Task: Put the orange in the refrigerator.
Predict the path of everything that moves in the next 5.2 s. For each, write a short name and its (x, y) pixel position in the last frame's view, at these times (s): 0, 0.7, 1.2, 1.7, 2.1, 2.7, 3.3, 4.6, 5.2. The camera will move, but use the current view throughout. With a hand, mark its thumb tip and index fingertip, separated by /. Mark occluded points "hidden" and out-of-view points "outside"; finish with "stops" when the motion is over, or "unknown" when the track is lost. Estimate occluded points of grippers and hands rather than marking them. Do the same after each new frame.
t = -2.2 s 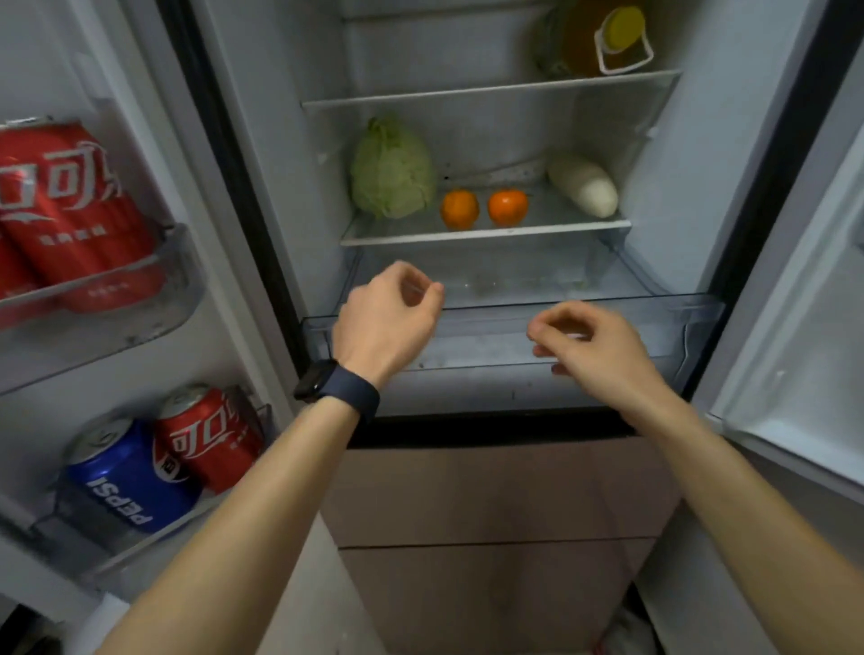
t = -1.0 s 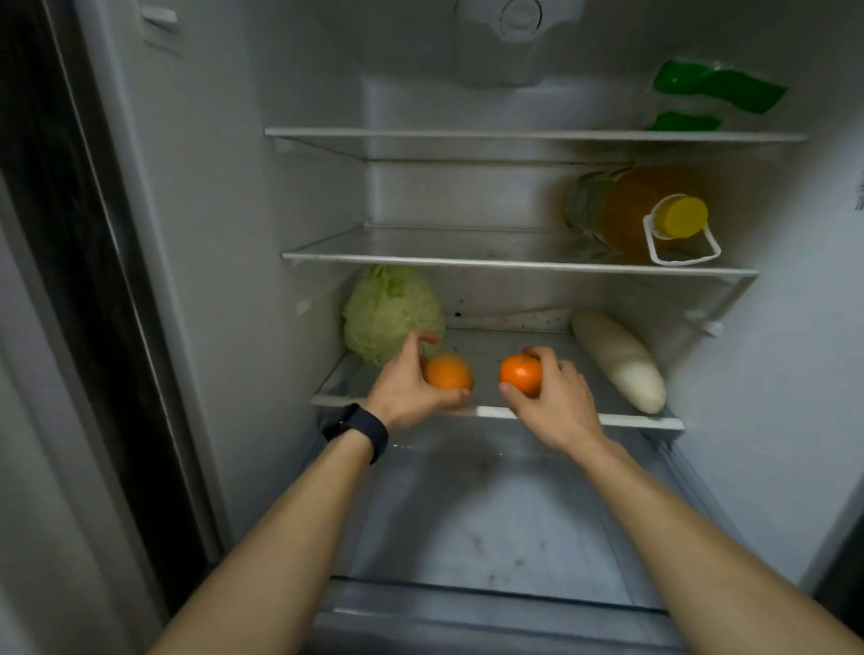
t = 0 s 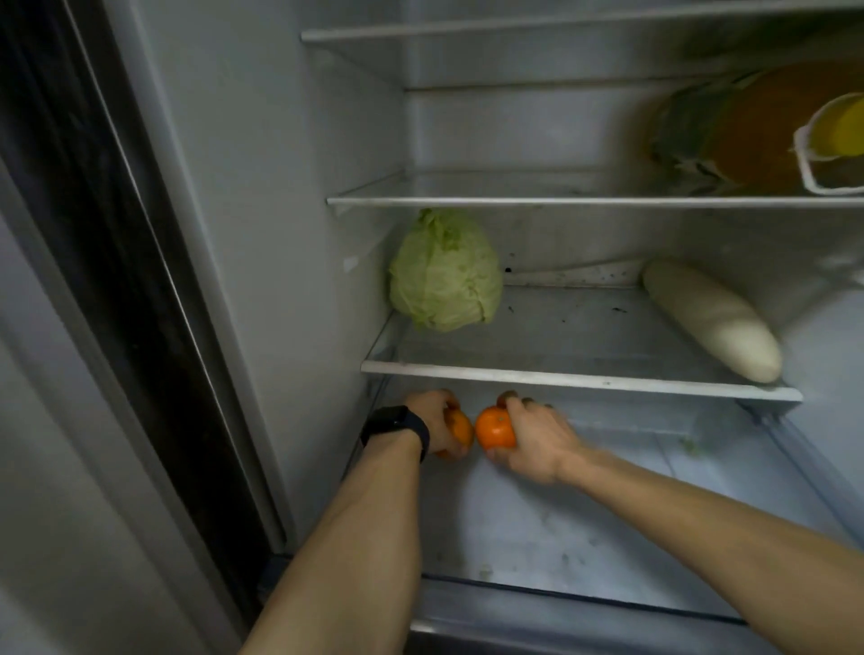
left hand: (464, 451)/(456, 414) (453, 445)/(430, 433) outside unknown
right hand: (486, 450)/(505, 405) (515, 472)/(525, 450) outside unknown

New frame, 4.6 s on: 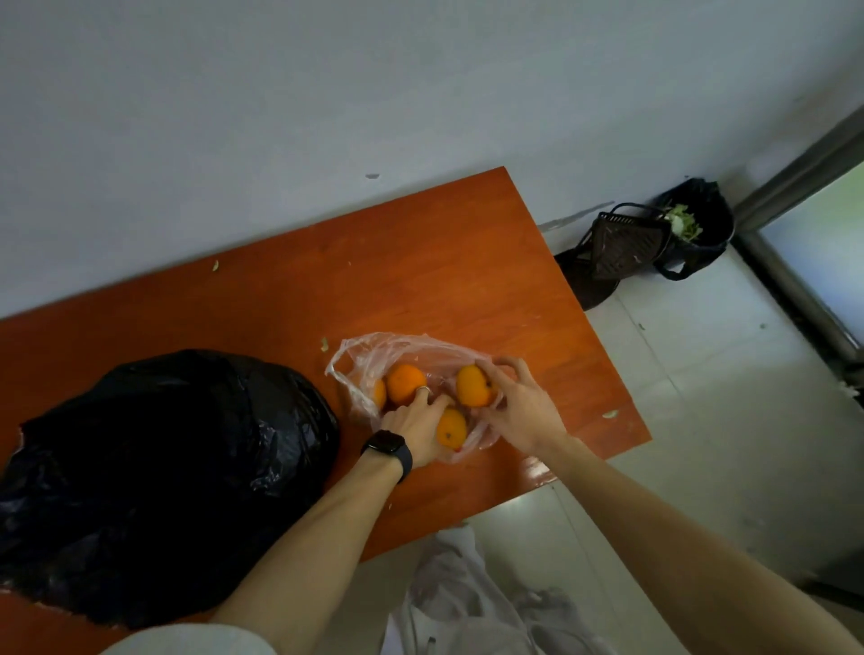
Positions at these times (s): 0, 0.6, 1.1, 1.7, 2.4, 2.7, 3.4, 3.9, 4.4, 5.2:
orange: (451, 428) (625, 430) outside hidden hidden hidden outside outside hidden hidden
orange: (474, 386) (689, 480) outside hidden hidden hidden hidden hidden hidden hidden
left hand: (455, 450)/(447, 402) (659, 476)/(644, 401) outside unknown
right hand: (472, 409)/(477, 360) (660, 514)/(713, 461) outside unknown

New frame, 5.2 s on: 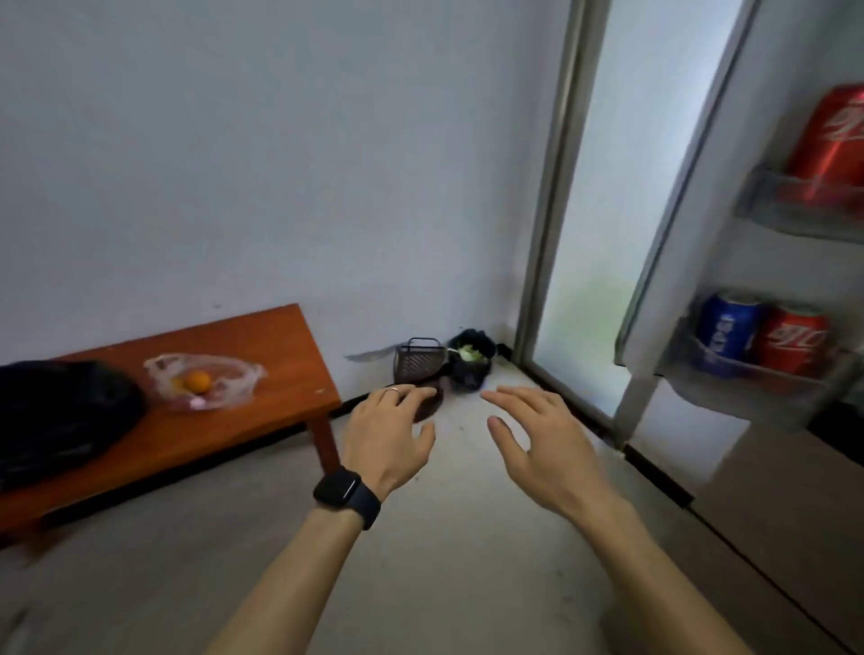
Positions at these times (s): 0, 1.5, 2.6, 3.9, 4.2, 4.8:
orange: (175, 386) hidden (155, 374) (352, 327) (460, 349) outside
orange: (198, 382) (198, 382) (187, 385) (381, 363) (488, 393) outside
small clear plastic bag: (203, 382) (173, 355) (187, 386) hidden hidden hidden
left hand: (431, 419)/(431, 386) (167, 370)/(174, 370) (162, 395)/(163, 381) (372, 365)/(398, 336) (482, 405)/(517, 359) outside
right hand: (491, 417)/(483, 389) (197, 366)/(196, 363) (183, 388)/(196, 373) (361, 371)/(400, 354) (462, 394)/(525, 389) outside

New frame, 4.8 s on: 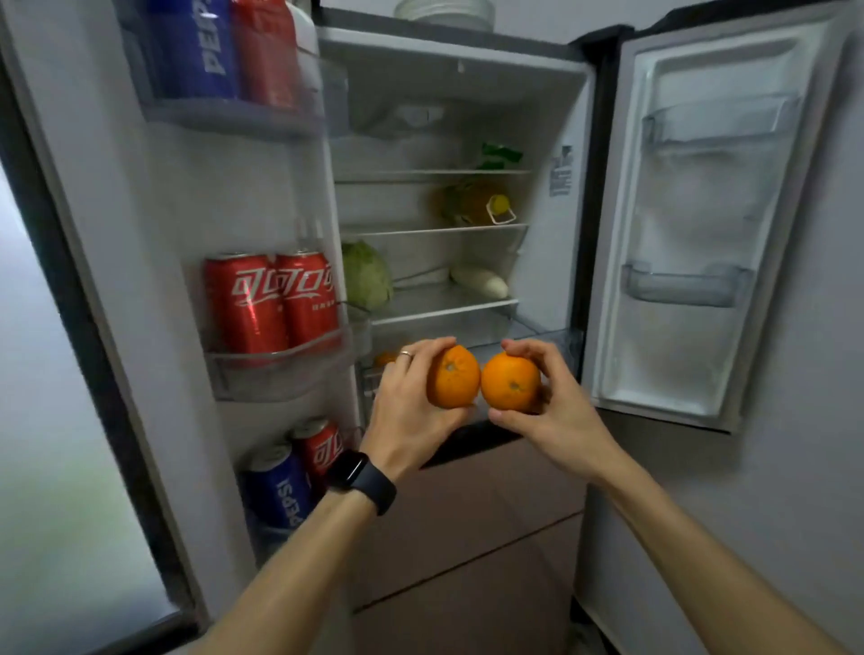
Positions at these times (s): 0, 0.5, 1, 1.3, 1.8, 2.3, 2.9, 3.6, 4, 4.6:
orange: (452, 377) (435, 304) (411, 362) (418, 376) (418, 380) (419, 385) hidden hidden hidden hidden
orange: (510, 382) (486, 281) (444, 353) (438, 368) (441, 370) (449, 364) (449, 364) (449, 364) (449, 364) hidden
clear fridge drawer: (479, 385) (479, 385) (479, 385) (479, 385) (479, 385) (479, 385) (479, 385) (474, 365) (461, 348) (448, 333)
left hand: (475, 408)/(451, 341) (445, 328)/(427, 290) (415, 374)/(406, 356) (417, 387)/(414, 374) (415, 389)/(412, 377) (414, 358)/(403, 351) (457, 360)/(442, 343) (440, 347)/(435, 322) (427, 334)/(418, 311) (416, 329)/(404, 311)
right hand: (487, 416)/(506, 350) (468, 305)/(473, 269) (451, 364)/(423, 356) (446, 377)/(422, 373) (448, 375)/(419, 375) (447, 330)/(439, 325) (491, 356)/(491, 336) (481, 337)/(485, 324) (463, 329)/(466, 305) (449, 320)/(450, 307)

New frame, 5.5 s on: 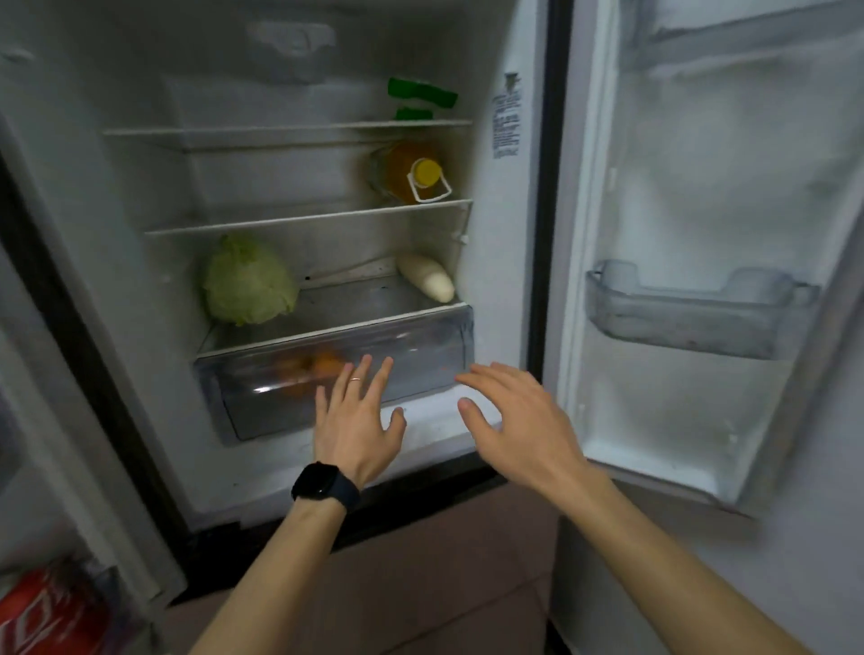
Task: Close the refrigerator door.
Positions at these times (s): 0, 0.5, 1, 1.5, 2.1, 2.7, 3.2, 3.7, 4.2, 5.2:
right fridge door: (709, 243) (709, 243) (728, 177) (805, 250) (626, 247) (519, 206) (496, 209) (333, 502) stops
left fridge door: (61, 527) (61, 527) (61, 527) (61, 527) (61, 527) (61, 527) (61, 527) (61, 527) (61, 527) outside
left hand: (401, 405)/(384, 351) (698, 393)/(688, 301) (789, 377)/(791, 289) (611, 371)/(581, 304) (561, 378)/(530, 278) (419, 343)/(398, 274) (398, 330)/(377, 269) (281, 592)/(254, 528) outside outside
right hand: (464, 400)/(457, 372) (821, 438)/(816, 406) (810, 390)/(831, 366) (734, 517)/(777, 458) (516, 524)/(563, 412) (396, 454)/(426, 375) (391, 441)/(411, 367) (396, 537)/(381, 473) outside outside

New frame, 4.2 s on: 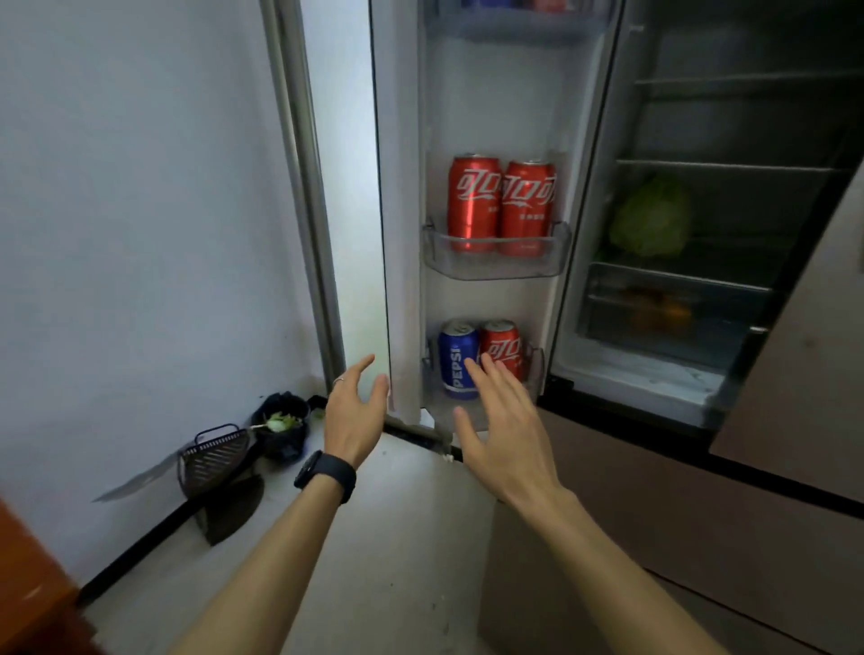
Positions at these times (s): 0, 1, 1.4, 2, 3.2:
left fridge door: (486, 203) (475, 252) (576, 302) (649, 207) (633, 226)
left hand: (381, 376)/(372, 355) (400, 360)/(398, 358) (471, 442)/(490, 414) (727, 339)/(715, 252) (787, 316)/(799, 256)
right hand: (455, 407)/(472, 352) (453, 413)/(480, 366) (538, 444)/(617, 417) (627, 428)/(727, 392) (694, 402)/(804, 365)

